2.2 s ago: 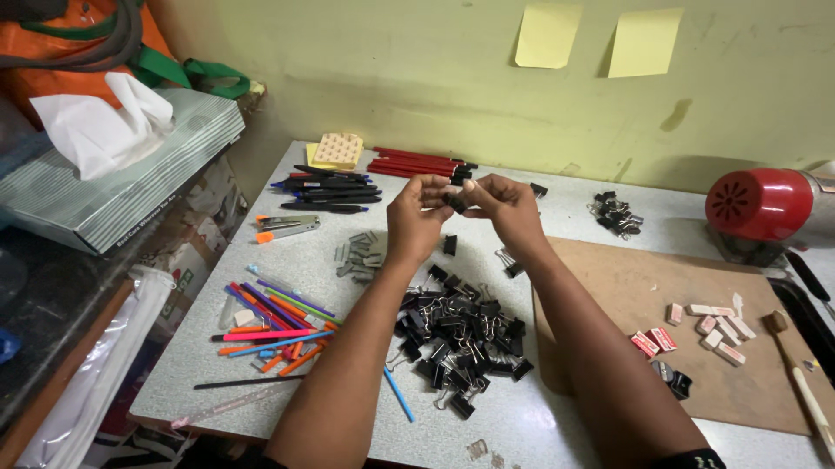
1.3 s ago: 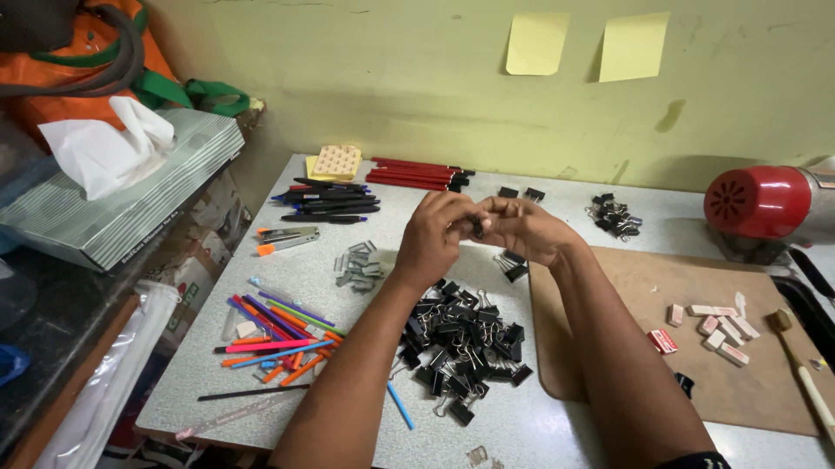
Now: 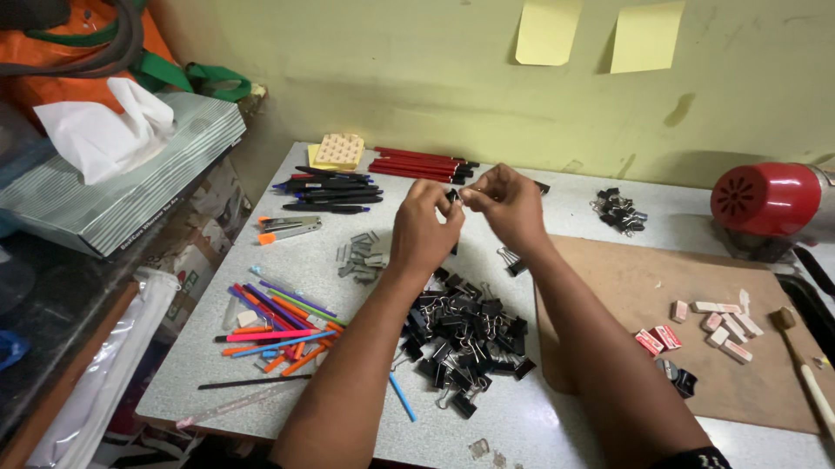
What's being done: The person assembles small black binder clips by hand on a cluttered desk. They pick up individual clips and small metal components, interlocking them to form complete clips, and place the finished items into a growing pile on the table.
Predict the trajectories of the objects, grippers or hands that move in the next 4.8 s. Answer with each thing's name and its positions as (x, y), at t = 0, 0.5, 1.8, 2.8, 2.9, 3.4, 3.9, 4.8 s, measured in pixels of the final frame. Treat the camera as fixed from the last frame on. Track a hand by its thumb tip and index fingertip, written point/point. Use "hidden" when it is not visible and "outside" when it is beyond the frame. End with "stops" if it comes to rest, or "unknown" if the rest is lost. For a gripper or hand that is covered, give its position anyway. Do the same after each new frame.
black binder clip: (453, 197) (454, 194) (521, 202) (523, 204) (523, 204) (523, 204) (523, 204) hidden
black binder clip: (454, 248) (454, 248) (448, 233) (428, 195) (428, 194) (430, 195) (430, 193) (459, 197)
left hand: (459, 203)/(444, 211) (463, 194)/(458, 183) (456, 249)/(459, 224) (420, 178)/(420, 185) (420, 179)/(420, 187) (420, 178)/(423, 189) (420, 177)/(421, 187) (451, 183)/(456, 184)
right hand: (467, 192)/(479, 189) (469, 185)/(476, 184) (530, 190)/(525, 183) (455, 203)/(442, 194) (457, 205)/(442, 195) (451, 207)/(443, 197) (451, 207)/(443, 199) (465, 194)/(461, 188)

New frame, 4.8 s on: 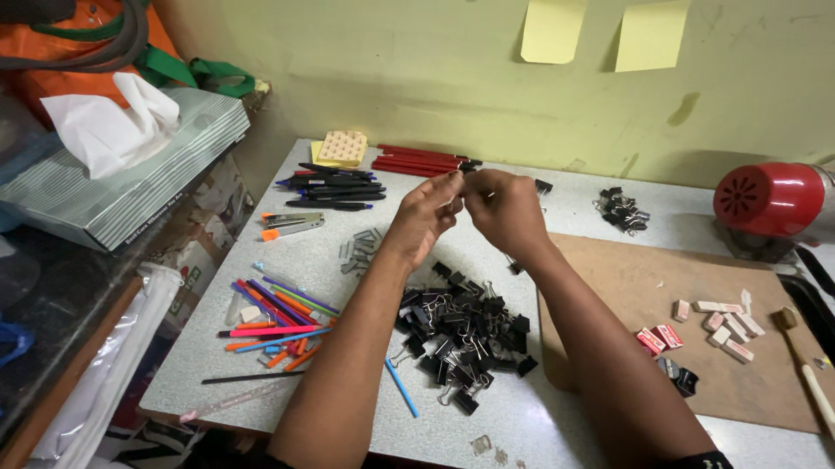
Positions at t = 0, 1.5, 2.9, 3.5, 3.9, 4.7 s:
black binder clip: (462, 193) (478, 193) (479, 205) (471, 204) (458, 188) (461, 195)
left hand: (454, 179)/(460, 180) (464, 191)/(462, 192) (466, 194)/(471, 175) (464, 194)/(466, 173) (449, 182)/(440, 170) (458, 202)/(463, 190)
right hand: (468, 190)/(464, 184) (492, 186)/(488, 184) (477, 218)/(466, 195) (478, 212)/(468, 187) (468, 201)/(470, 199) (475, 200)/(475, 196)

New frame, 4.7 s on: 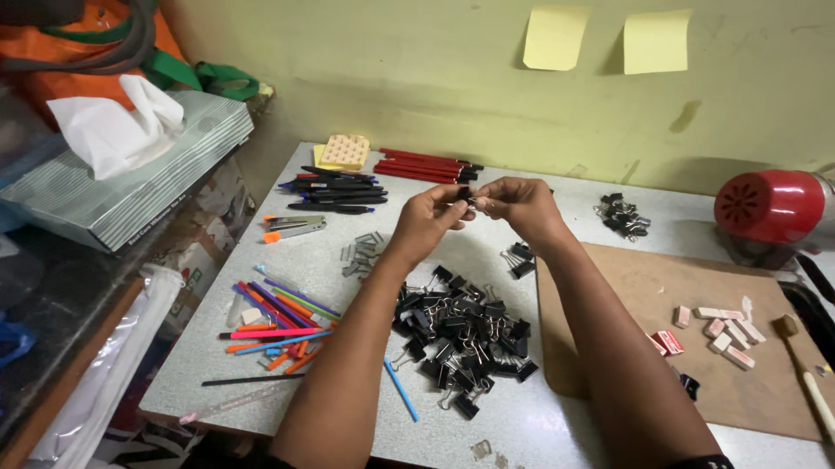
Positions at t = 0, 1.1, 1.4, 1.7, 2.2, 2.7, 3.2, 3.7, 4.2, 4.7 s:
black binder clip: (466, 197) (534, 201) (537, 205) (539, 208) hidden hidden hidden hidden hidden hidden
black binder clip: (523, 268) (523, 268) (523, 268) (519, 269) (475, 222) (476, 209) (457, 202) (464, 203) (469, 209) (489, 222)
left hand: (463, 204)/(468, 192) (478, 231)/(470, 214) (478, 256)/(474, 240) (478, 252)/(472, 237) (475, 204)/(469, 191) (470, 194)/(472, 177) (476, 201)/(471, 194) (476, 207)/(472, 196) (484, 215)/(476, 206) (500, 226)/(490, 220)
right hand: (480, 202)/(480, 198) (537, 196)/(542, 192) (520, 223)/(524, 214) (516, 276)/(531, 266) (482, 217)/(485, 204) (485, 202)/(489, 195) (486, 199)/(476, 198) (484, 200)/(483, 194) (484, 205)/(477, 195) (505, 228)/(498, 213)

